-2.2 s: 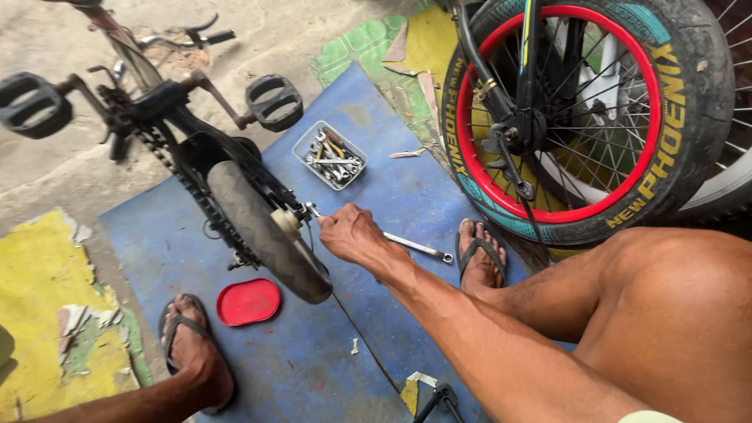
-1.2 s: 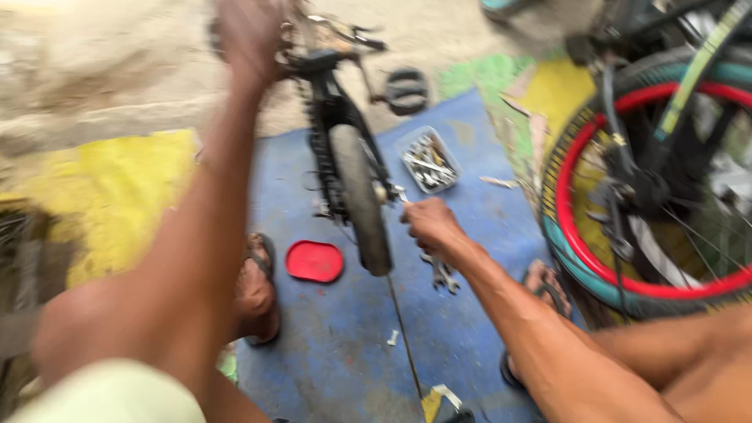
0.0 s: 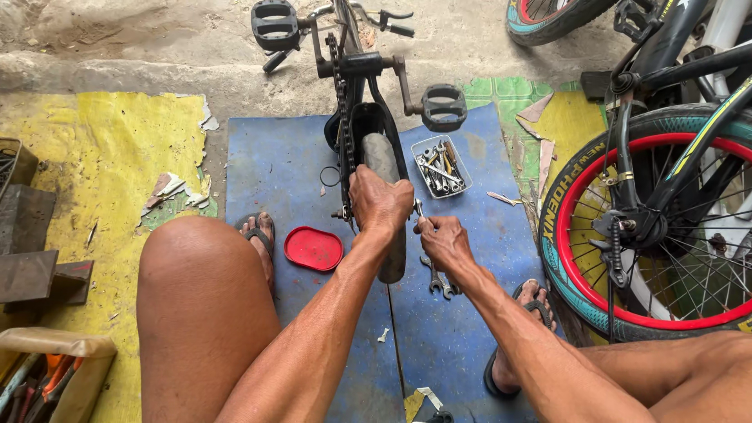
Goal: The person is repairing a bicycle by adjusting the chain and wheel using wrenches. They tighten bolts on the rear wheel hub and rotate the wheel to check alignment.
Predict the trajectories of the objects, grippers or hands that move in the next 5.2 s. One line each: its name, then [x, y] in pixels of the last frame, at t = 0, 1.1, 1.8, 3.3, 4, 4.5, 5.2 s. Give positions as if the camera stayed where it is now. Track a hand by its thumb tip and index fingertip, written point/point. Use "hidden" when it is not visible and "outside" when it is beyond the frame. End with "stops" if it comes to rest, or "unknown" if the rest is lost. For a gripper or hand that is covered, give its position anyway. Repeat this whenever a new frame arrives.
silver combination wrench: [422, 217] [466, 218] [531, 154] [477, 211] [461, 236] [428, 217] [447, 231]
small black bicycle: [367, 132] [381, 122] [381, 122] [381, 122] [381, 122] [386, 153] [393, 165]
left hand: [398, 186]/[374, 181] [210, 112]/[255, 138] [283, 115]/[306, 144] [310, 183]/[322, 205] [336, 174]/[345, 188] [371, 190]/[363, 203] [423, 203]/[403, 202]
right hand: [422, 220]/[418, 234] [446, 190]/[438, 195] [524, 135]/[502, 142] [473, 195]/[456, 200] [456, 206]/[442, 210] [429, 219]/[417, 220] [431, 207]/[423, 216]

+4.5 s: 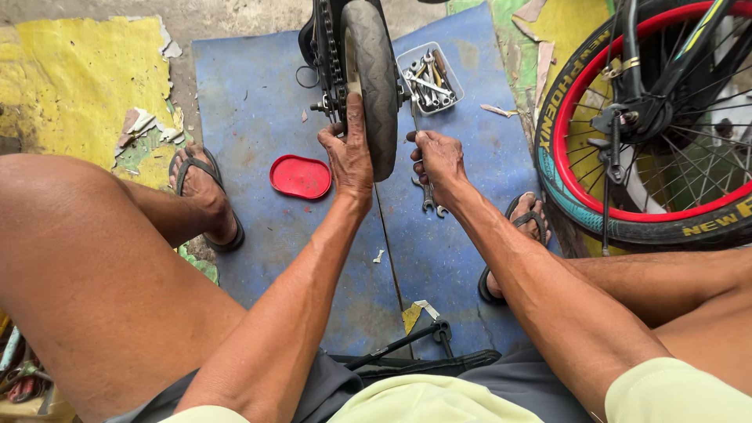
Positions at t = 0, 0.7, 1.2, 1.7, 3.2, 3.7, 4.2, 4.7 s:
silver combination wrench: [417, 135] [438, 145] [417, 126] [421, 117] [416, 117] [410, 112] [407, 113] [427, 130]
small black bicycle: [358, 41] [365, 47] [363, 33] [359, 35] [351, 23] [353, 21] [350, 22] [355, 27]
left hand: [351, 102]/[347, 124] [409, 111]/[388, 115] [404, 91]/[400, 104] [401, 81]/[401, 98] [331, 32]/[310, 34] [373, 3]/[356, 21] outside/[347, 10] outside/[349, 12]
right hand: [418, 136]/[406, 140] [419, 121]/[411, 132] [413, 127]/[406, 138] [417, 119]/[410, 132] [416, 122]/[412, 139] [408, 118]/[412, 140] [411, 119]/[415, 146] [469, 62]/[472, 48]

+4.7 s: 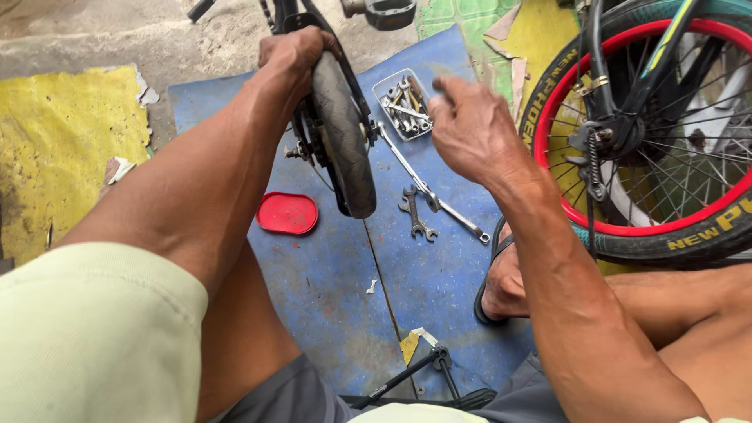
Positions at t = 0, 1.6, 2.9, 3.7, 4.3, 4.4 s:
silver combination wrench: [405, 163] [401, 159] [387, 175] [380, 142] [398, 149] [401, 155]
small black bicycle: [324, 71] [333, 74] [318, 83] [324, 89] [320, 82] [318, 79]
left hand: [337, 37]/[320, 49] [344, 51]/[326, 61] [329, 56]/[311, 61] [333, 57]/[317, 59] [323, 35]/[273, 47] [325, 33]/[263, 53]
right hand: [439, 97]/[442, 82] [406, 151]/[419, 160] [387, 180]/[384, 175] [377, 139]/[371, 126] [394, 161]/[398, 166] [398, 150]/[390, 159]

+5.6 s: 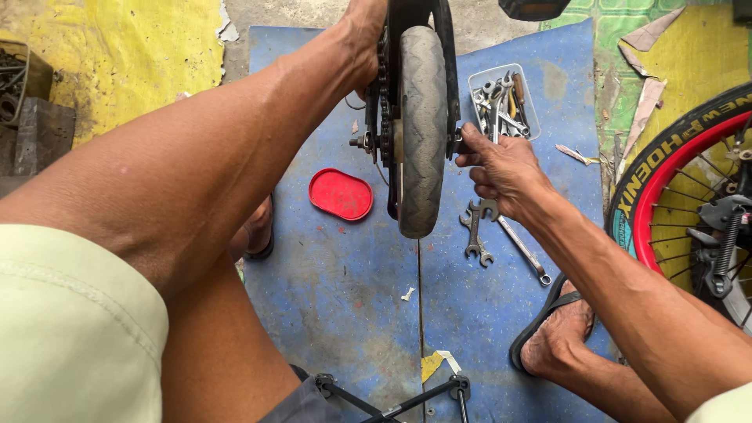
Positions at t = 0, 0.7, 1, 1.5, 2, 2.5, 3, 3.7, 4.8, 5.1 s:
left hand: [433, 15]/[403, 29] [434, 3]/[421, 41] [441, 26]/[428, 34] stops
right hand: [469, 125]/[466, 151] [479, 128]/[478, 147] [462, 134]/[468, 139] [463, 137]/[465, 147] [465, 144]/[463, 140] [471, 140]/[471, 131] [467, 129]/[466, 146] [476, 125]/[475, 133] [468, 145]/[465, 134] [467, 135]/[468, 139]

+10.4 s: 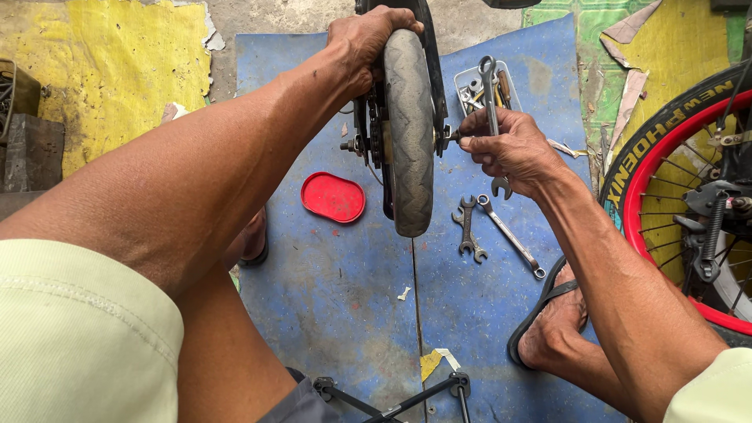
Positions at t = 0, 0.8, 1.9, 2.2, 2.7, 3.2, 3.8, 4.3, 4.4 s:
silver combination wrench: [493, 125] [515, 156] [358, 229] [346, 229] [442, 229] [477, 179] [497, 188] [498, 208] [497, 221]
red oval plastic lid: [333, 196] [333, 196] [330, 198] [332, 201] [393, 222] [456, 177] stops
small axle nut: [462, 135] hidden hidden hidden hidden hidden [451, 176] stops
small black bicycle: [402, 62] [403, 62] [409, 71] [416, 72] [409, 67] [405, 70] stops
left hand: [415, 26]/[412, 29] [415, 28]/[407, 34] [425, 25]/[410, 32] [430, 27]/[417, 31] [422, 23]/[409, 24] [425, 28]/[416, 38] [419, 26]/[406, 28] [418, 28]/[404, 29] [415, 30]/[400, 32]
right hand: [462, 142]/[466, 133] [497, 162]/[499, 161] [357, 237]/[359, 230] [349, 235]/[350, 231] [439, 237]/[429, 228] [480, 188]/[479, 183] [491, 194]/[497, 198] [488, 176]/[511, 174] [495, 139]/[480, 159]

